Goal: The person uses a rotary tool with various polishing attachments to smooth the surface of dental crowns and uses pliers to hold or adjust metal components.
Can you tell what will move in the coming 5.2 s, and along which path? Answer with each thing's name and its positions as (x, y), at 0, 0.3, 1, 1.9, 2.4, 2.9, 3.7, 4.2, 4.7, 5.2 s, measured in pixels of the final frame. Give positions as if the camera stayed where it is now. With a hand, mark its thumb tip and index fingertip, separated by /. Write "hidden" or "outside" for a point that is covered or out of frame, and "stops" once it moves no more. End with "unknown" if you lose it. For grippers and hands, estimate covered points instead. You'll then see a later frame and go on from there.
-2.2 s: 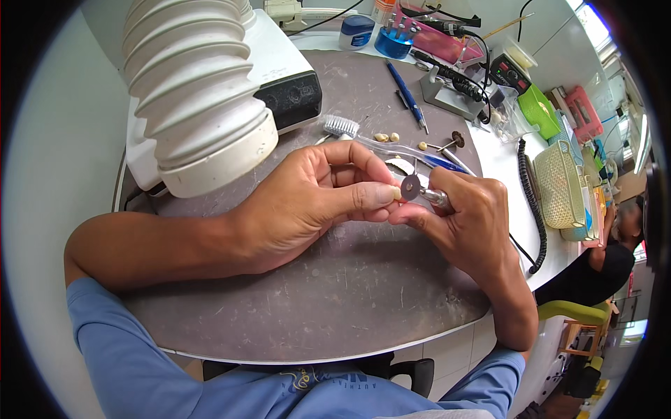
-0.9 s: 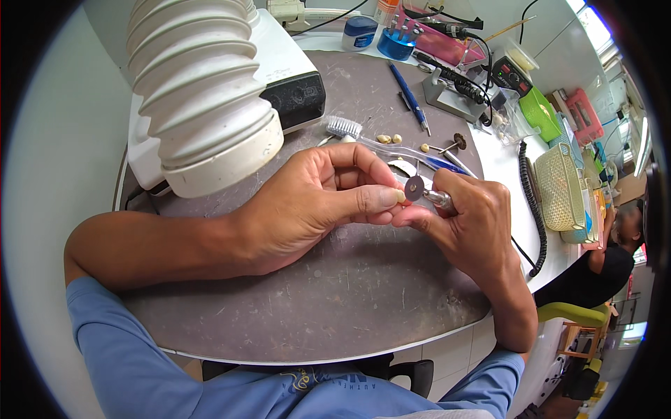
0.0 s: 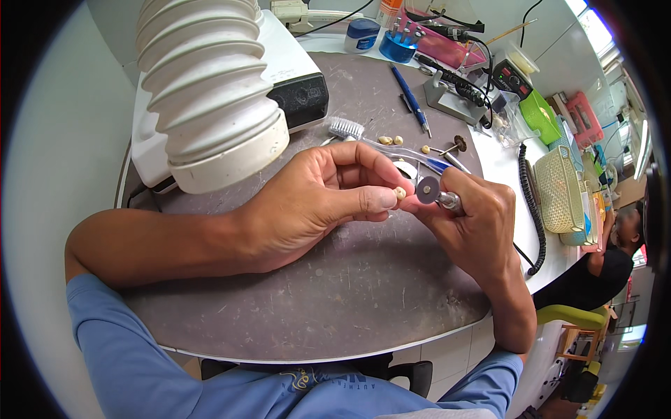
thin abrasive disc on mandrel: (427, 190) (427, 190) (427, 190) (424, 185) (413, 191) (413, 193) (422, 187) (420, 190) (416, 192) (421, 186)
left hand: (397, 201)/(401, 182) (397, 205)/(402, 185) (393, 194)/(401, 180) (395, 192)/(398, 181) (396, 195)/(399, 184) (397, 198)/(397, 187) (397, 200)/(405, 189) (396, 191)/(401, 185) (397, 192)/(402, 185) (395, 187)/(402, 181)

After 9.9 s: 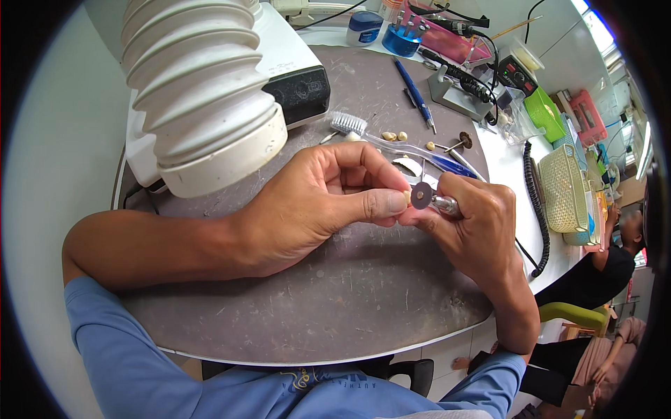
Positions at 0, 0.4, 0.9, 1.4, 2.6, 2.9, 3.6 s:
rotary handpiece with black grip: (448, 205) (446, 206) (450, 209) (466, 198) (469, 192) (456, 202) (454, 206)
thin abrasive disc on mandrel: (421, 195) (420, 197) (424, 199) (446, 186) (452, 176) (433, 190) (430, 196)
right hand: (399, 223)/(446, 212) (401, 221)/(449, 214) (406, 217)/(446, 213) (419, 201)/(460, 207) (415, 204)/(459, 199) (405, 220)/(457, 215) (401, 224)/(453, 210)

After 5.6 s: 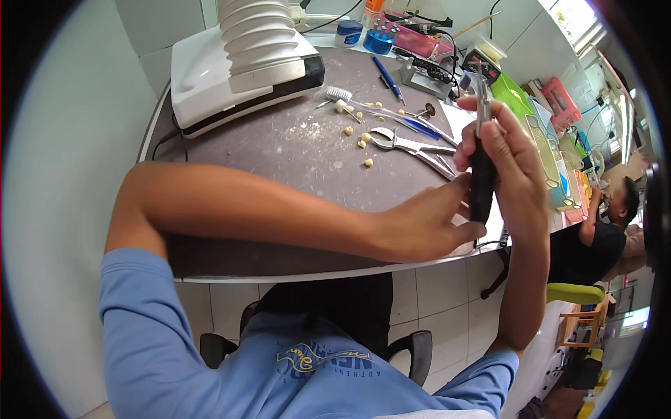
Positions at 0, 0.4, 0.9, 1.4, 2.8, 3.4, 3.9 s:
rotary handpiece with black grip: (482, 168) (479, 185) (496, 165) (477, 210) (472, 197) (478, 170) (476, 189)
thin abrasive disc on mandrel: (480, 69) (480, 96) hidden hidden hidden hidden hidden
small blue-green polishing bit: hidden hidden hidden hidden (433, 112) (465, 155) hidden
left hand: (477, 226)/(480, 198) (486, 240)/(479, 220) (475, 118)/(460, 97) (408, 111)/(406, 104) (427, 104)/(436, 110) (461, 143)/(465, 146) (459, 97)/(462, 102)
right hand: (489, 118)/(462, 105) (478, 178)/(472, 168) (490, 162)/(492, 145) (477, 214)/(477, 198) (460, 202)/(473, 184) (456, 167)/(458, 170) (466, 190)/(479, 178)

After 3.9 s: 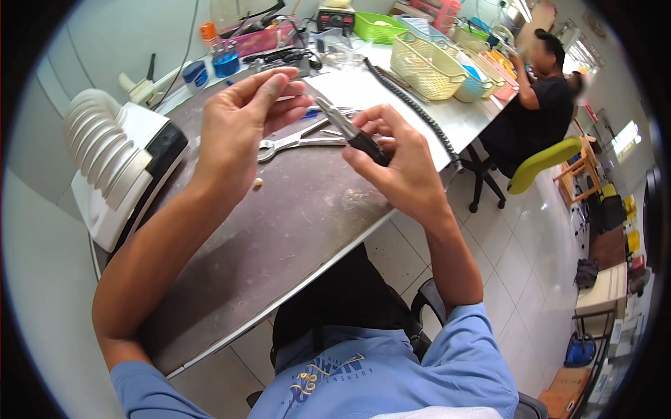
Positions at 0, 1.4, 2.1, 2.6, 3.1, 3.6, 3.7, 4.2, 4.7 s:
rotary handpiece with black grip: (360, 140) (368, 148) (356, 128) (283, 141) (354, 225) (402, 229) (413, 192) (309, 101) (292, 140)
ivory dental crown: (258, 183) (258, 183) (258, 183) (258, 183) (258, 183) hidden hidden hidden (219, 160)
small blue-green polishing bit: hidden (311, 115) (281, 105) (203, 132) (308, 301) (265, 215) (256, 195) (223, 107) (235, 138)
left hand: (283, 77)/(296, 76) (307, 113)/(319, 112) (322, 139)/(328, 130) (331, 169)/(318, 145) (367, 211)/(394, 181) (273, 187)/(281, 159) (258, 185)/(261, 163) (251, 182)/(251, 175) (218, 162)/(222, 153)
right hand: (348, 149)/(357, 128) (355, 162)/(361, 133) (345, 143)/(349, 115) (279, 162)/(281, 128) (418, 283)/(366, 281) (394, 245)/(359, 244) (396, 183)/(357, 185) (251, 102)/(246, 100) (258, 157)/(259, 125)

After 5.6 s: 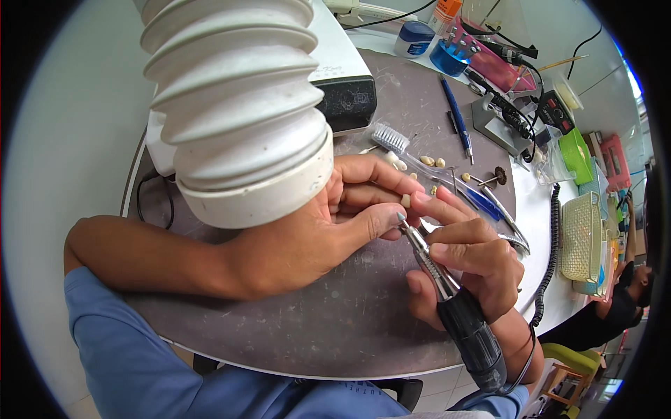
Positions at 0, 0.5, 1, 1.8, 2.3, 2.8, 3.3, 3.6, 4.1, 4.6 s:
rotary handpiece with black grip: (458, 306) (479, 297) (474, 295) (474, 292) (474, 291) (474, 288) (475, 287) (497, 285) (488, 224) (509, 216)
ivory dental crown: (406, 200) (410, 200) (412, 202) (411, 202) (411, 200) (411, 199) (410, 197) (407, 195) (397, 175) (402, 175)
small blue-green polishing bit: (401, 218) (426, 202) (420, 204) (417, 201) (416, 198) (416, 196) (416, 195) (452, 185) (496, 141) hidden
clear and blue toothbrush: (435, 173) (435, 173) (435, 173) (435, 173) (435, 173) (435, 173) (435, 173) (435, 173) (432, 169) (488, 125)
left hand: (404, 212)/(414, 192) (403, 203)/(415, 192) (406, 209)/(415, 199) (406, 210)/(415, 201) (408, 207)/(417, 198) (408, 207)/(416, 198) (409, 204)/(417, 194) (405, 201)/(414, 192) (392, 179)/(407, 170) (393, 178)/(403, 171)
right hand: (402, 270)/(438, 248) (424, 259)/(464, 235) (420, 262)/(458, 234) (416, 261)/(453, 229) (417, 256)/(454, 226) (419, 252)/(451, 223) (419, 249)/(452, 223) (445, 241)/(479, 208) (463, 189)/(483, 177) (504, 154)/(520, 164)

